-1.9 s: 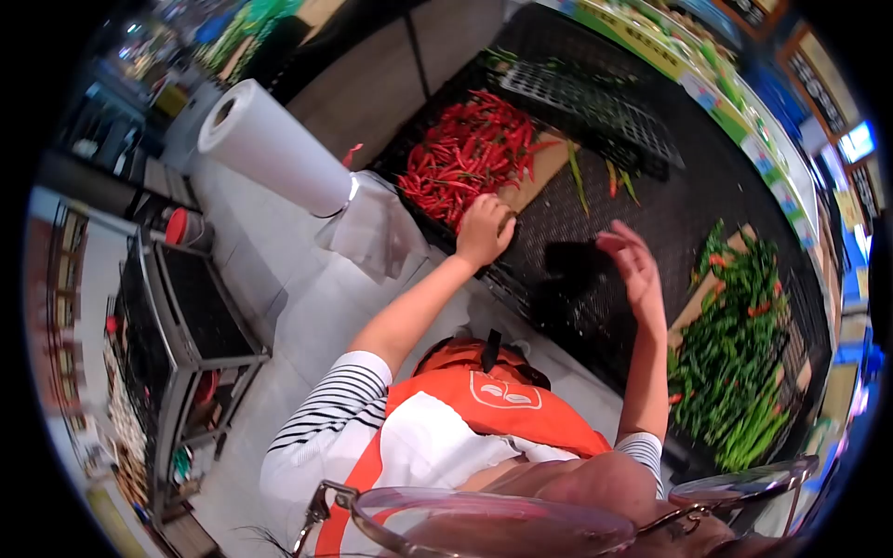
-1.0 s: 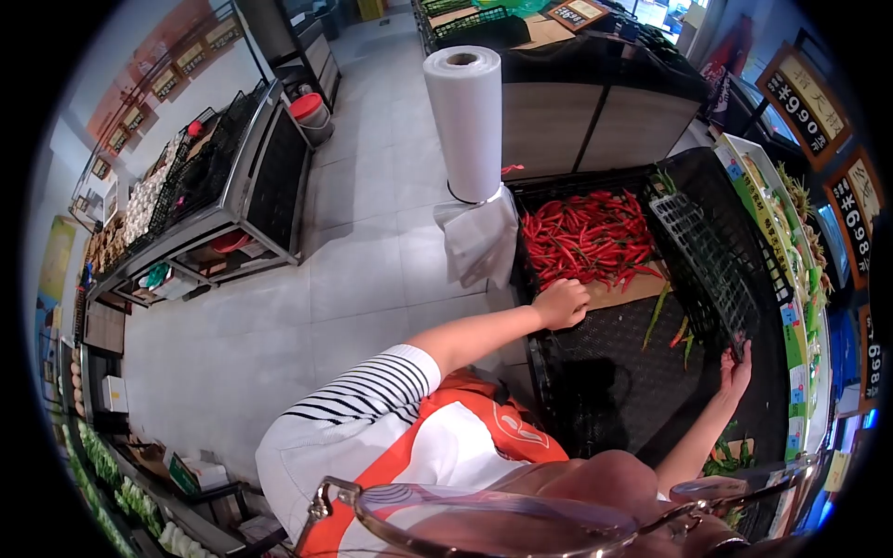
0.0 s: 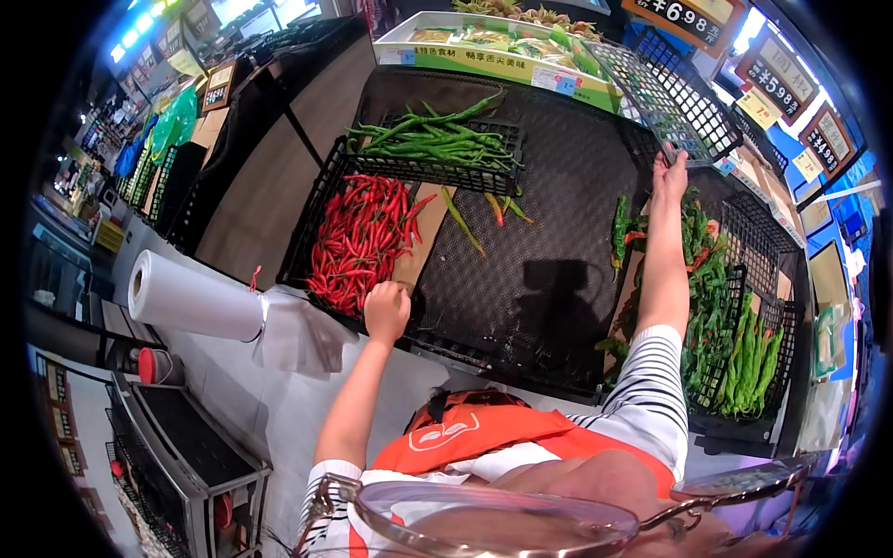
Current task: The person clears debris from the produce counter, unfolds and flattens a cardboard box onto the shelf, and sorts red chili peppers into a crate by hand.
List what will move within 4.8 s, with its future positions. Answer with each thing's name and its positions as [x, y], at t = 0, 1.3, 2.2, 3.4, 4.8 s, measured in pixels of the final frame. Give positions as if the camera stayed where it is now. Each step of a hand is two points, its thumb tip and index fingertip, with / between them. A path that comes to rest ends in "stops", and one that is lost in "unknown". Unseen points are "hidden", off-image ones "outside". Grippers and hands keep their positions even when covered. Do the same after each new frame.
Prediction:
black crate of long green chilies: [435, 148] [426, 149] [478, 88] [487, 30] [210, 178]
right hand: [684, 153]/[676, 146] [495, 170]/[476, 174] [576, 146]/[551, 137] [575, 43]/[545, 36] [505, 300]/[512, 290]

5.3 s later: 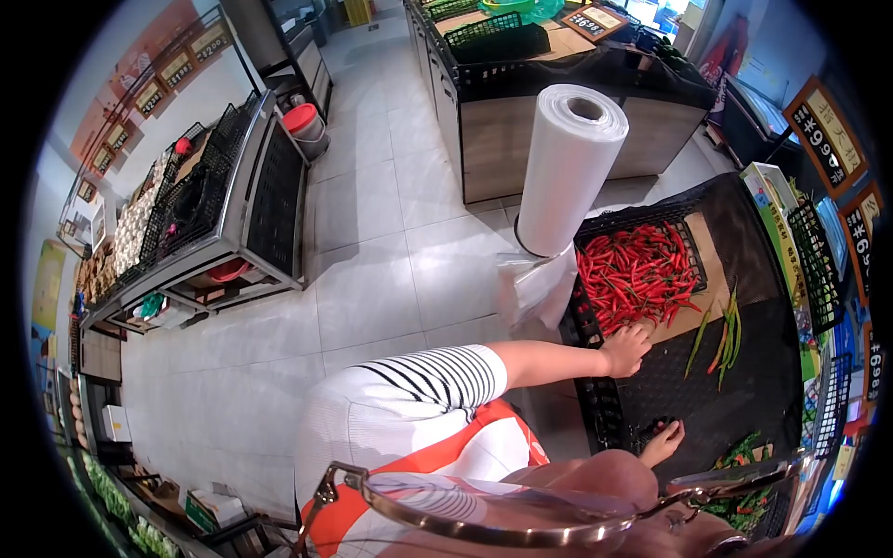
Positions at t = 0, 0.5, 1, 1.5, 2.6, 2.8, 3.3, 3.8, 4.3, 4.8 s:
small bunch of green and orange chilies: [728, 339] [728, 339] [728, 339] [728, 339] [728, 339] [728, 339] [737, 327] [744, 323] [707, 339] [758, 446]
left hand: [638, 363]/[644, 348] [639, 363]/[645, 347] [659, 367]/[669, 346] [479, 219]/[731, 287] [616, 289]/[722, 365] [639, 368]/[653, 398] [632, 365]/[640, 375] [613, 345]/[620, 351] [640, 304]/[645, 288] [638, 311]/[646, 291]
right hand: [677, 421]/[679, 419] [676, 420]/[679, 418] [676, 420]/[679, 418] [670, 423]/[676, 422] [675, 417]/[679, 416] [673, 417]/[676, 415] [727, 343]/[747, 337] [739, 340]/[745, 335] [698, 354]/[704, 349] [765, 441]/[758, 441]

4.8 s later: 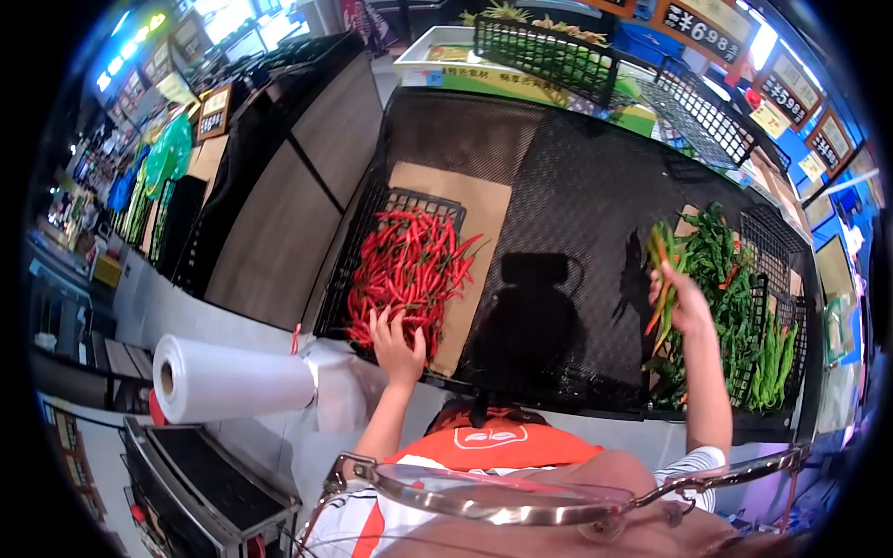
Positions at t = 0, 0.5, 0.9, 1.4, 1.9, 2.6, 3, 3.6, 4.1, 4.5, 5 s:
black crate of red chilies: [407, 272] [407, 272] [407, 272] [407, 272] [408, 283] [406, 278] [400, 274] [409, 245] [424, 229] [427, 229] [520, 242]
small bunch of green and orange chilies: [664, 272] [636, 48] hidden hidden hidden hidden hidden hidden hidden hidden hidden
left hand: [417, 329]/[402, 312] [417, 328]/[404, 311] [414, 327]/[403, 311] [411, 330]/[398, 314] [342, 271]/[325, 265] [341, 265]/[336, 274] [336, 253]/[335, 262] [337, 243]/[350, 250] [349, 240]/[354, 232] [350, 269]/[349, 237] [441, 283]/[439, 240]
right hand: [666, 260]/[658, 267] [618, 45]/[625, 53] [627, 57]/[623, 61] [505, 316]/[492, 319] [466, 327]/[468, 323] [456, 256]/[464, 254] [407, 239]/[419, 217] [488, 242]/[482, 243] [480, 258]/[463, 255] [489, 265]/[468, 256] [595, 305]/[578, 288]

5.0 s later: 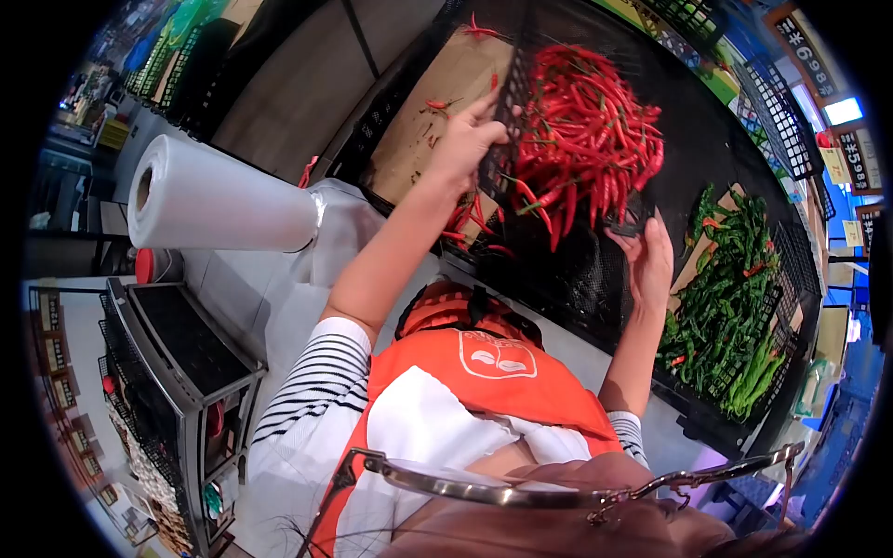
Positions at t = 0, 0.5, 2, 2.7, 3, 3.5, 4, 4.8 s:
black crate of red chilies: [579, 137] [639, 185] [627, 199] [619, 198] stops
handful of red chilies: hidden [433, 205] [455, 190] [421, 160] [491, 117] [672, 140] hidden hidden
handful of red chilies: hidden hidden hidden [469, 167] [469, 167] [469, 167] [469, 167] [450, 166]
left hand: [502, 136]/[511, 95] [589, 175]/[592, 135] [463, 226]/[444, 174] [425, 147]/[431, 136] [487, 89]/[493, 87] [650, 142]/[650, 121] [450, 211]/[411, 193] [441, 184]/[435, 179]
right hand: [654, 219]/[639, 197] [687, 279]/[679, 256] [647, 287]/[646, 269] [635, 285]/[633, 268] stops

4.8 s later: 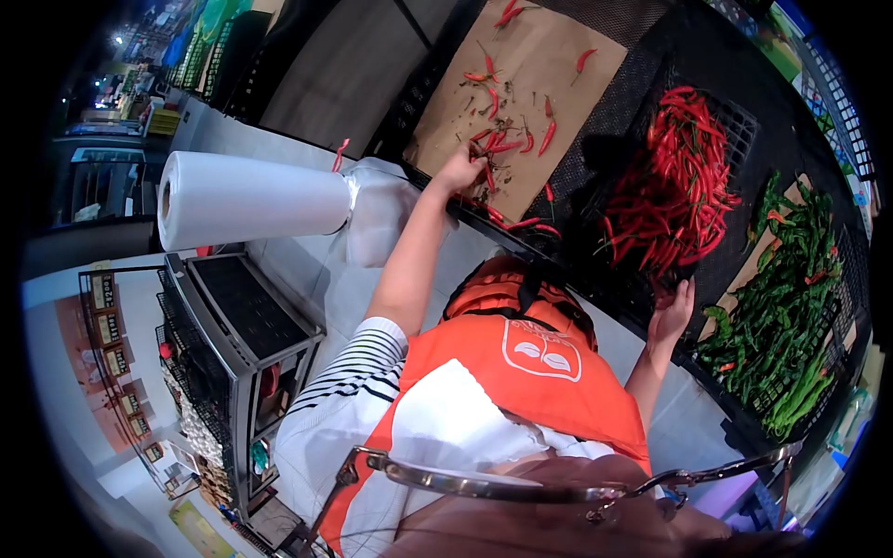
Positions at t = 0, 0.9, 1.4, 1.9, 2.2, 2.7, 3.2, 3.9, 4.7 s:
handful of red chilies: [488, 142] [511, 139] [515, 99] [715, 95] hidden hidden hidden hidden hidden
handful of red chilies: hidden hidden hidden [487, 79] [487, 79] [487, 79] [475, 84] [451, 72] [547, 25]
left hand: [485, 159]/[478, 154] [505, 145]/[494, 124] [506, 119]/[499, 113] [708, 122]/[692, 106] [704, 99]/[703, 73] [487, 108]/[472, 105] [474, 96]/[473, 101] [468, 71]/[454, 66] [561, 34]/[545, 26]

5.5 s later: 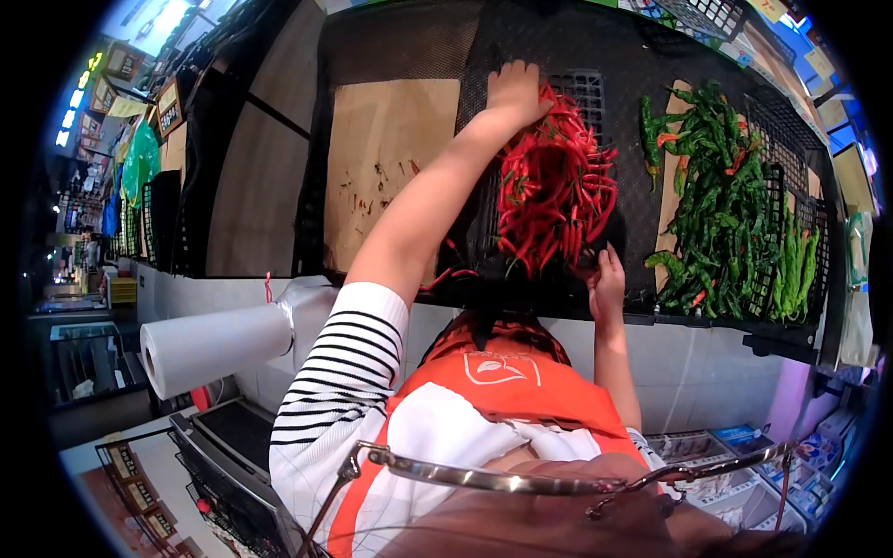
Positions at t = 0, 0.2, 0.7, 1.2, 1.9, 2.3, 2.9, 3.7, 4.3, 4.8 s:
handful of red chilies: [453, 275] [453, 275] [453, 275] [453, 275] [464, 270] [454, 264] [430, 158] hidden hidden hidden
handful of red chilies: hidden hidden hidden [393, 249] [393, 249] [393, 249] [393, 249] [393, 249] [391, 249] [359, 242]
left hand: [548, 99]/[536, 69] [494, 84]/[484, 62] [434, 192]/[421, 192] [454, 239]/[461, 229] [458, 280]/[451, 266] [445, 270]/[445, 262] [432, 145]/[434, 154] [386, 205]/[373, 201] [408, 247]/[391, 249] [360, 242]/[368, 244]

